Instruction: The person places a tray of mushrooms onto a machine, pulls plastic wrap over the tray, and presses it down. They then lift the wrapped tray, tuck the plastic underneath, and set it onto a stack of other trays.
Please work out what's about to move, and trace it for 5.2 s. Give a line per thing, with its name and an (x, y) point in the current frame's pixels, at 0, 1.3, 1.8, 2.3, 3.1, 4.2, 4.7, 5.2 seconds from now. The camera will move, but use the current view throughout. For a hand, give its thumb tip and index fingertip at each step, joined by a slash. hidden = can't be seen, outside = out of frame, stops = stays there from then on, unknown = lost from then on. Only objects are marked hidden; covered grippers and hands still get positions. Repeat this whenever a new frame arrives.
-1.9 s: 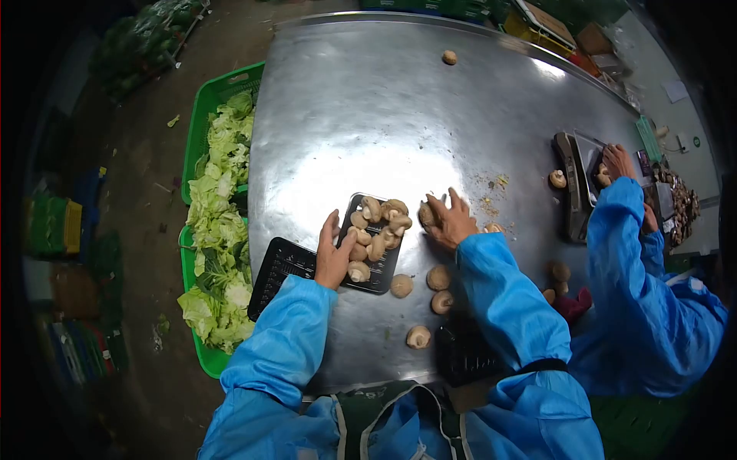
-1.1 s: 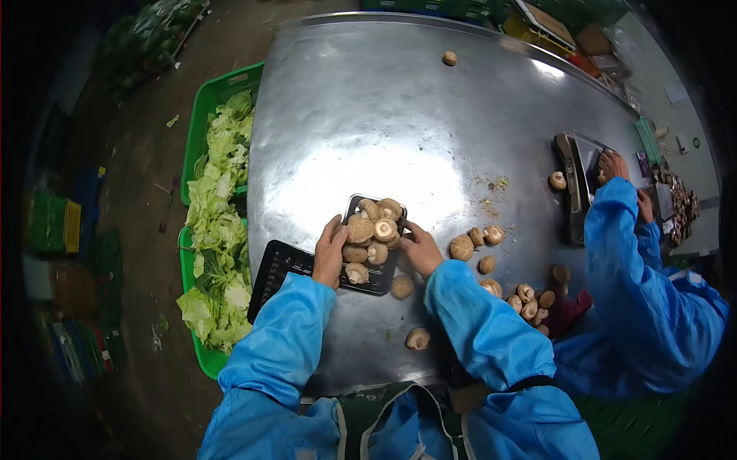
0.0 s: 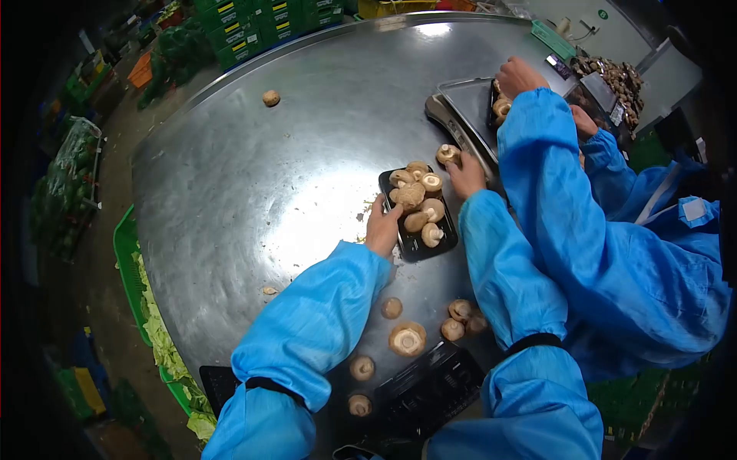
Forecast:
black plastic tray: (219, 388) (219, 388) (219, 388) (219, 388) (219, 388) (219, 388) (242, 398) (290, 398)
stack of black plastic trays: (428, 391) (428, 391) (428, 391) (428, 391) (428, 391) (449, 376) (436, 383) (433, 384)
rough brown mushroom: (411, 195) (353, 194) (430, 172) (424, 185) (428, 218) stops
white-stemmed mushroom: (448, 154) (440, 171) (440, 171) (440, 171) hidden hidden hidden hidden
round brown mushroom: (271, 99) (271, 99) (272, 97) (269, 160) (357, 349) (315, 366) stops
left hand: (398, 206)/(384, 196) (272, 209)/(265, 189) (276, 108)/(271, 91) (260, 157)/(263, 154) (357, 369)/(353, 346) (298, 426)/(275, 405) (227, 407)/(211, 398) (250, 414)/(252, 408)
right hand: (445, 167)/(446, 154) (359, 206)/(345, 184) (423, 192)/(433, 160) (429, 184)/(438, 171) (414, 345)/(419, 317) (431, 439)/(432, 439) (411, 444)/(412, 440) (402, 447)/(408, 442)

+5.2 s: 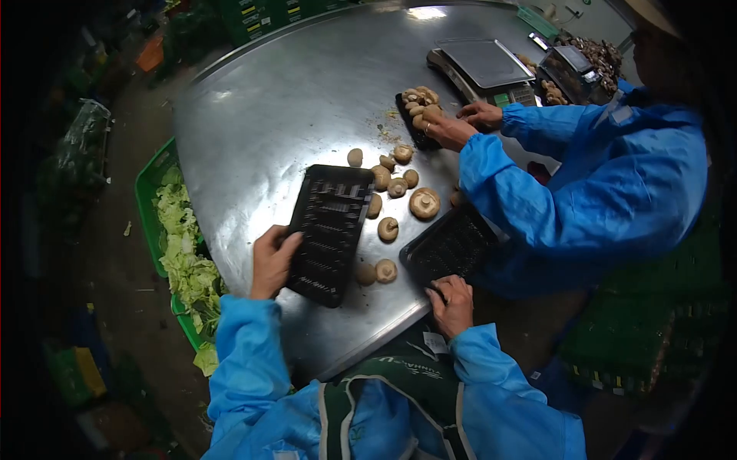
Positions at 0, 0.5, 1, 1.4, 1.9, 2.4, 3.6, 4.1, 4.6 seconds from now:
black plastic tray: (328, 235) (285, 224) (285, 221) (285, 221) (285, 221) (283, 223) (283, 224) (283, 224) (289, 225)
round brown mushroom: (347, 227) (347, 227) (362, 199) hidden hidden hidden hidden hidden hidden
handful of brown mushrooms: (391, 182) (391, 182) (395, 177) (403, 174) (289, 220) (286, 228) stops
small brown mushroom: (355, 158) (355, 158) (355, 158) (355, 158) (355, 158) (354, 160) (280, 194) stops
stemmed brown mushroom: (402, 153) (402, 153) (402, 153) (402, 153) (402, 153) (376, 142) (261, 203) stops
upturned brown mushroom: hidden hidden hidden hidden hidden (393, 215) (384, 210) (284, 254) (286, 255)
left hand: (293, 236)/(294, 236) (276, 237)/(258, 229) (375, 206)/(357, 177) (405, 191)/(394, 150) (301, 231)/(273, 195) (279, 240)/(250, 225) (269, 235)/(253, 229) (259, 247)/(260, 242) (264, 247)/(264, 243)
right hand: (430, 294)/(436, 284) (379, 232)/(364, 200) (401, 186)/(397, 156) (403, 175)/(397, 148) (288, 221)/(280, 191) (365, 166)/(355, 149) (380, 218)/(367, 208) (287, 252)/(270, 237) (426, 195)/(424, 181)

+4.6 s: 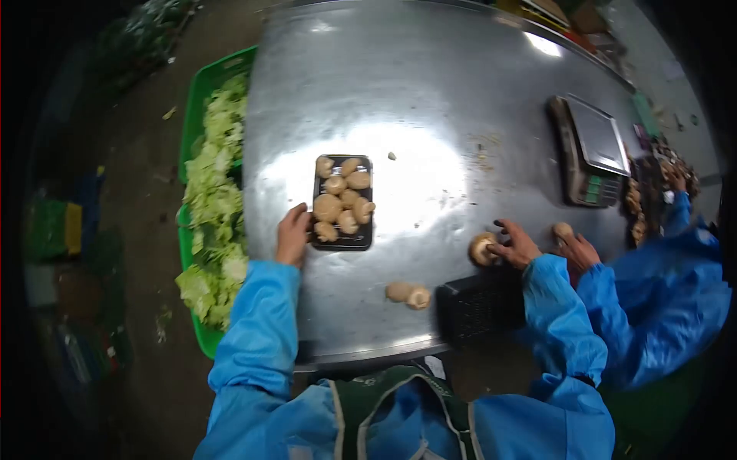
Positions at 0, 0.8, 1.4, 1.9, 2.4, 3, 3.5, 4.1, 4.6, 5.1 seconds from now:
black plastic tray: (343, 202) (419, 168) (522, 174) (607, 137) stops
black plastic tray: hidden hidden hidden hidden hidden hidden (515, 321) (530, 228) (531, 195) (535, 203)
black plastic tray: hidden hidden hidden hidden hidden hidden (509, 316) (523, 227) (525, 195) (529, 204)
handful of brown mushrooms: (343, 209) (414, 171) (527, 176) (533, 177) (533, 177) (533, 177) (533, 177) hidden hidden hidden
small brown mushroom: (350, 167) (429, 130) (546, 152) (549, 154) (549, 154) hidden hidden hidden hidden hidden
stemmed brown mushroom: (325, 167) (400, 125) (532, 142) (535, 147) (535, 147) hidden hidden hidden hidden hidden
upturned brown mushroom: (326, 231) (393, 199) (513, 184) (527, 192) (527, 192) hidden hidden hidden hidden hidden
large flat mushroom: (485, 248) (488, 248) (490, 248) (490, 248) (490, 248) (492, 253) (473, 241) (508, 145) (513, 142) (484, 137)
pair of small mushrooms: (408, 294) (408, 294) (408, 294) (414, 298) (454, 236) (478, 249) (459, 234) (472, 151) (481, 149) (448, 150)
left hand: (307, 214)/(307, 207) (387, 188)/(383, 163) (506, 170)/(505, 157) (421, 312)/(438, 293) (472, 255)/(476, 231) (490, 266)/(504, 248) (474, 253)/(478, 239) (523, 150)/(512, 133) (527, 144)/(516, 130) (499, 136)/(486, 123)
right hand: (495, 244)/(498, 227) (441, 192)/(443, 183) (542, 200)/(545, 192) (522, 277)/(522, 272) (460, 346)/(473, 331) (464, 355)/(470, 349) (489, 386)/(496, 381) (529, 277)/(534, 276) (522, 236)/(528, 236) (534, 239)/(529, 248)

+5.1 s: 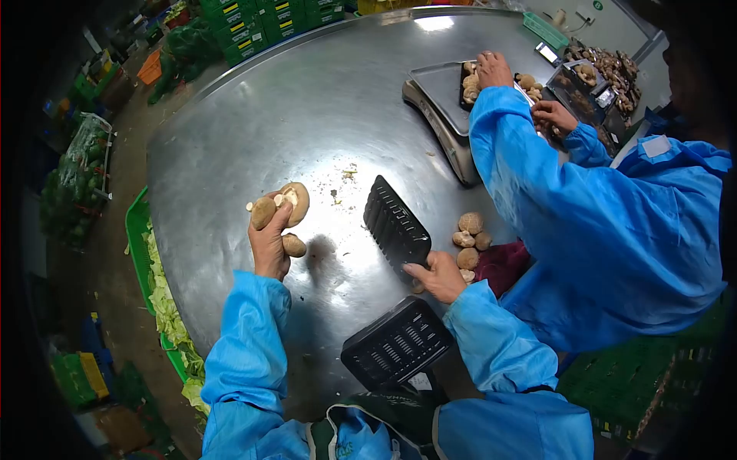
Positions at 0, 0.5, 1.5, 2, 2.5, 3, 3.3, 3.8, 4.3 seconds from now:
black plastic tray: (396, 225) (371, 217) (363, 238) (383, 232) (337, 232) (310, 236) (269, 260) (255, 254) (255, 254)
black plastic tray: (398, 225) (375, 216) (366, 236) (386, 231) (345, 228) (351, 226) (398, 184) (406, 197) (406, 197)
large flat mushroom: (293, 204) (275, 217) (290, 227) (344, 278) (340, 278) (336, 278) (333, 278) (333, 278) (344, 231)
pair of small mushrooms: (278, 229) (261, 243) (273, 251) (337, 283) hidden hidden hidden hidden hidden
left hand: (288, 204)/(280, 194) (269, 221)/(261, 208) (282, 232)/(276, 218) (349, 283)/(331, 260) (333, 255)/(337, 237) (306, 275)/(304, 238) (246, 277)/(279, 259) (324, 323)/(305, 300) (351, 242)/(347, 222)
right hand: (406, 268)/(411, 275) (387, 258)/(393, 258) (362, 282)/(364, 279) (398, 268)/(395, 269) (353, 305)/(351, 288) (371, 253)/(364, 254) (407, 215)/(410, 211) (348, 263)/(331, 249) (423, 221)/(431, 194)

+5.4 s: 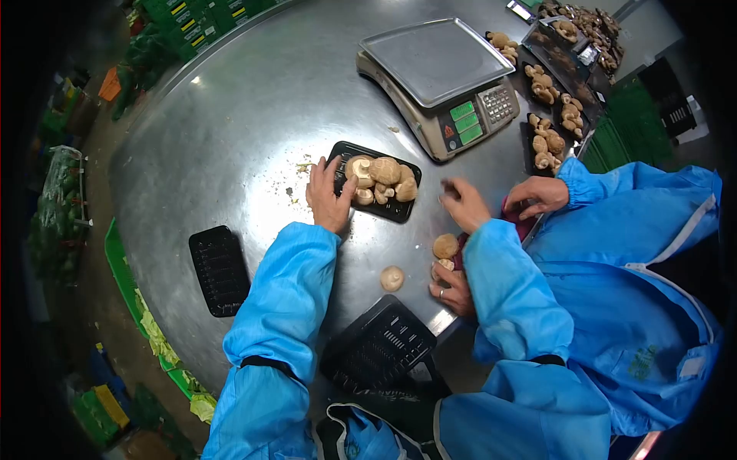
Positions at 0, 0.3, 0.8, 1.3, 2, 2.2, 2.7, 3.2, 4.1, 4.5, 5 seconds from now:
black plastic tray: (220, 270) (220, 270) (220, 270) (219, 270) (383, 339) (388, 340) (340, 340) (341, 344) (400, 362) (378, 353) (374, 321)
black plastic tray: (373, 182) (373, 182) (373, 182) (352, 177) (439, 57) stops
stack of black plastic trays: (379, 345) (379, 345) (379, 345) (379, 345) (379, 345) (388, 347) (340, 348) (340, 351) (393, 366) (372, 358) (375, 327)
pale round mushroom: (391, 278) (394, 280) (334, 176) (329, 184) hidden hidden hidden hidden hidden hidden hidden
round tan mushroom: (444, 246) (439, 245) (359, 158) hidden hidden hidden hidden hidden hidden hidden hidden
left hand: (355, 182)/(341, 160) (396, 286)/(405, 264) (335, 176)/(327, 165) (222, 248)/(200, 235) (345, 347)/(349, 328) (357, 350)/(353, 317) (323, 383)/(315, 353) (320, 379)/(306, 347) (349, 392)/(332, 347) (337, 380)/(324, 337) (351, 356)/(344, 313)
right hand: (437, 199)/(442, 178) (435, 258)/(439, 235) (362, 171)/(369, 141) (332, 140)/(337, 125) (443, 380)/(444, 363) (415, 374)/(422, 352) (360, 363)/(387, 324) (393, 377)/(400, 354) (405, 380)/(407, 366) (378, 376)/(384, 358) (436, 397)/(434, 380)

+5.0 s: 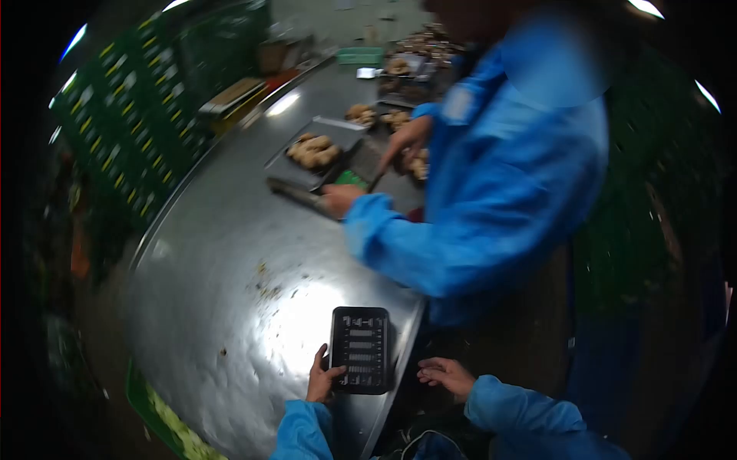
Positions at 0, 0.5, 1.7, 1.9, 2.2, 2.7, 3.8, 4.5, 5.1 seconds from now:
black plastic tray: (359, 350) (340, 340) hidden hidden hidden hidden hidden hidden hidden
stack of black plastic trays: (359, 351) (335, 342) hidden hidden hidden hidden hidden hidden hidden
black tray of large mushrooms: hidden hidden (402, 67) (402, 67) (402, 67) (402, 67) (408, 66) (408, 66) (424, 64)
clear plastic wrap: hidden hidden (433, 70) (433, 70) (433, 70) (433, 70) (427, 59) (390, 53) (422, 59)
left hand: (346, 372)/(327, 346) (336, 368)/(326, 368) (513, 145)/(508, 146) (477, 101)/(469, 103) (409, 66)/(405, 70) (398, 58)/(389, 67) (428, 66)/(428, 64) (391, 67)/(388, 58) (417, 63)/(420, 66)
right hand: (424, 368)/(420, 362) (542, 339)/(535, 339) (567, 212)/(567, 215) (532, 134)/(530, 136) (465, 59)/(459, 60) (403, 52)/(398, 57) (432, 54)/(430, 55) (399, 50)/(394, 49) (422, 51)/(421, 55)

